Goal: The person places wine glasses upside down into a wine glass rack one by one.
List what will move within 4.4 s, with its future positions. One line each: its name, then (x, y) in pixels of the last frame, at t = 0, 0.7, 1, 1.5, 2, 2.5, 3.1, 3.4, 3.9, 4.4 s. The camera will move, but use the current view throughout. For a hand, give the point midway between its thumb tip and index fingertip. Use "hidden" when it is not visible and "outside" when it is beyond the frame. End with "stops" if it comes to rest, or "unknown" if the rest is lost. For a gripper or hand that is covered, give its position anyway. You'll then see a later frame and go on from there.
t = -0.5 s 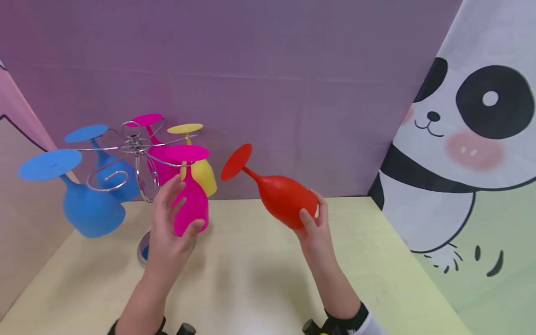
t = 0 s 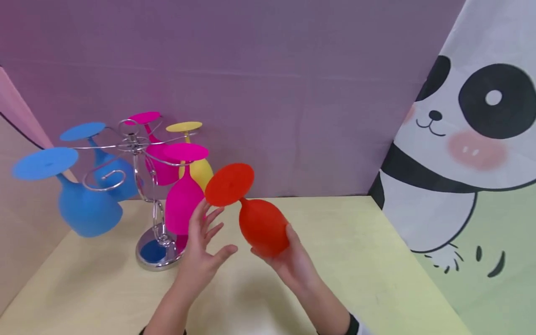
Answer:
red plastic wine glass: (258, 220) (249, 229) (248, 230) (233, 224) (184, 205) (151, 208) (141, 199) (130, 197) (122, 211) (126, 220)
left hand: (224, 217) (247, 234) (246, 233) (231, 228) (183, 212) (152, 213) (140, 205) (131, 202) (125, 210) (130, 221)
right hand: (277, 218) (265, 228) (263, 229) (266, 226) (286, 215) (326, 205) (348, 210) (346, 212) (349, 212) (344, 221)

